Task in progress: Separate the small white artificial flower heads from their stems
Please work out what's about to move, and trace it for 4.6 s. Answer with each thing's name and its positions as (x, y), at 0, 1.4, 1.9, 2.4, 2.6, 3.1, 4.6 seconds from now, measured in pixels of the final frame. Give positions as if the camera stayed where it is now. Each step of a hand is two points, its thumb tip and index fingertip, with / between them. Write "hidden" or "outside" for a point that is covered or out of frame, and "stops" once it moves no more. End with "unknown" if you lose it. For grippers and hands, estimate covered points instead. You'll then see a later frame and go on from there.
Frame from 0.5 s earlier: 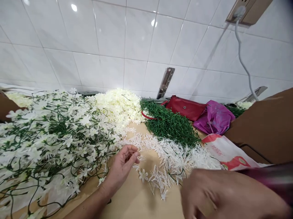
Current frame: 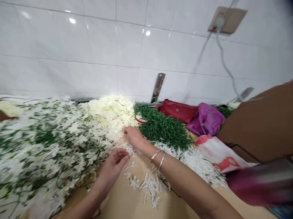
small white flower head: hidden (135, 163) (130, 159) (125, 155) (123, 153) (123, 152) (118, 150)
left hand: (132, 155)/(126, 153) (139, 163)/(135, 165) (117, 171)/(120, 175) (139, 196)/(142, 196) (127, 153)/(125, 157) (127, 149)/(126, 154) (120, 146)/(119, 148)
right hand: (121, 135)/(122, 132) (142, 133)/(141, 137) (180, 161)/(178, 162) (133, 138)/(133, 141) (140, 118)/(139, 116) (150, 116)/(149, 117) (132, 147)/(129, 147)

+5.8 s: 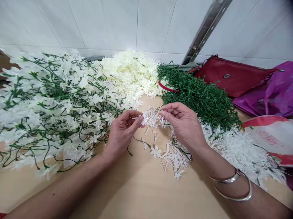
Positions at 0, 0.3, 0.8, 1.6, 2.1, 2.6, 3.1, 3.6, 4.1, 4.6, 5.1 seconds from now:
small white flower head: (143, 120) (145, 118) (148, 125) (147, 121) (146, 119) (147, 122) (149, 123) (152, 125) (153, 121) (153, 122) (159, 119)
thin green plastic stem: (131, 140) (131, 140) (131, 153) (142, 140) (140, 138) (140, 139) (139, 140) (142, 140) (142, 141) (143, 140) (142, 131)
left hand: (144, 118)/(142, 117) (146, 117)/(143, 116) (154, 123)/(157, 123) (151, 120)/(147, 118) (149, 120)/(143, 119) (149, 122)/(144, 120) (151, 122)/(148, 122) (153, 125)/(150, 124) (147, 122)/(146, 111) (143, 126)/(145, 121) (140, 121)/(142, 123)
right hand: (159, 112)/(162, 109) (154, 115)/(157, 109) (153, 119)/(153, 119) (147, 124)/(140, 116) (174, 210)/(157, 188) (154, 141)/(145, 126) (147, 127)/(145, 119) (151, 126)/(152, 126) (158, 121)/(158, 123) (164, 117)/(161, 117) (160, 118)/(163, 118)

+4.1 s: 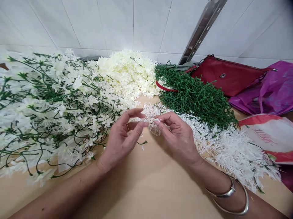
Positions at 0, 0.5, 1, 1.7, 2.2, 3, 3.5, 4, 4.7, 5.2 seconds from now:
small white flower head: (151, 122) (150, 123) (156, 120) (160, 121) (152, 124) (149, 124) (147, 125) (150, 125) (152, 125) (156, 121)
thin green plastic stem: (140, 143) (140, 142) (139, 132) (140, 135) (139, 136) (136, 129) (131, 127) (134, 128) (137, 128) hidden
left hand: (144, 123)/(143, 112) (140, 127)/(142, 123) (137, 122)/(139, 125) (150, 125)/(151, 125) (152, 125)/(148, 126) (146, 122)/(142, 126) (147, 122)/(141, 128) (150, 125)/(145, 129) (151, 129)/(148, 130) (142, 120)/(152, 124)
right hand: (155, 122)/(156, 124) (161, 118)/(159, 118) (157, 119)/(160, 119) (158, 121)/(158, 121) (151, 125)/(155, 123) (157, 120)/(157, 122) (154, 127)/(155, 129) (152, 125)/(151, 127) (152, 124)/(153, 125) (155, 118)/(156, 120)

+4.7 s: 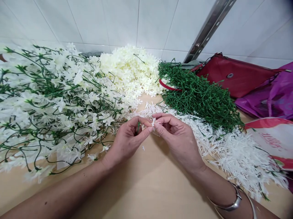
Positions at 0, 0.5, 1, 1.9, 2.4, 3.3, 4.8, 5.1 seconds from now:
small white flower head: (154, 124) (159, 121) (160, 122) (155, 129) (153, 133) (153, 131) (150, 127) (149, 129)
thin green plastic stem: (138, 127) hidden hidden (151, 131) (150, 134) (150, 132) hidden hidden
left hand: (153, 128)/(150, 130) (144, 119)/(154, 123) (147, 124)/(153, 132) (152, 132)/(150, 142) (149, 135)/(150, 143) (150, 132)/(151, 142) (143, 136)/(143, 132) (141, 137)/(143, 130)
right hand: (154, 123)/(155, 125) (158, 118)/(159, 120) (159, 119)/(160, 122) (153, 128)/(154, 132) (150, 131)/(152, 138) (151, 131)/(154, 134) (167, 128)/(158, 131) (162, 131)/(157, 132)

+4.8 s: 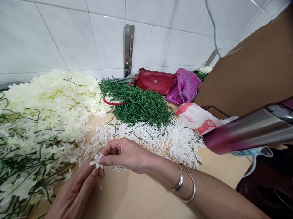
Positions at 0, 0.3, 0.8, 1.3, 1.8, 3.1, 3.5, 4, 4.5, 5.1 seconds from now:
small white flower head: (97, 161) (99, 163) (100, 166) (34, 163) hidden (82, 215) outside outside hidden hidden
thin green plastic stem: hidden hidden hidden (50, 168) (32, 175) (81, 195) (79, 168) (83, 202) hidden hidden
left hand: (95, 174)/(99, 165) (96, 175)/(99, 163) (107, 172)/(108, 168) (66, 169)/(60, 166) (60, 173)/(51, 178) (90, 160)/(96, 156) (87, 157)/(92, 155) (96, 162)/(104, 156) (89, 143)/(98, 138) (82, 125)/(86, 127)
right hand: (96, 167)/(102, 164) (94, 172)/(104, 164) (90, 176)/(105, 163) (81, 206)/(82, 162) (74, 208)/(72, 204) (111, 145)/(110, 150) (107, 144)/(109, 147) (108, 143)/(103, 144) (110, 144)/(106, 144) (104, 142)/(109, 138)

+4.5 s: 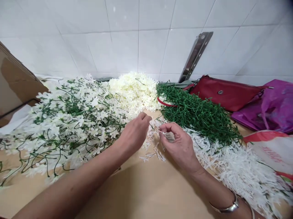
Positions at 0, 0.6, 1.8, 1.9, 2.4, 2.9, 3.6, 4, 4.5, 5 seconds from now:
small white flower head: hidden hidden (144, 166) (143, 167) (141, 164) (141, 166) (147, 157) (143, 159) (145, 164) (146, 167)
thin green plastic stem: hidden hidden (145, 144) (146, 143) (143, 142) (142, 143) (147, 140) (147, 140) (145, 151) (144, 156)
left hand: (145, 125)/(150, 125) (151, 111)/(149, 113) (152, 136)/(155, 137) (151, 137)/(155, 137) (149, 135)/(151, 134) (151, 135)/(151, 137) (149, 132)/(151, 141) (152, 131)/(152, 140) (151, 136)/(153, 143) (150, 138)/(152, 145)
right hand: (161, 132)/(159, 131) (161, 128)/(163, 128) (155, 137)/(157, 127) (155, 137)/(154, 130) (155, 133)/(160, 134) (152, 136)/(156, 140) (156, 132)/(157, 135) (155, 132)/(156, 135) (154, 133)/(156, 137) (152, 136)/(156, 140)

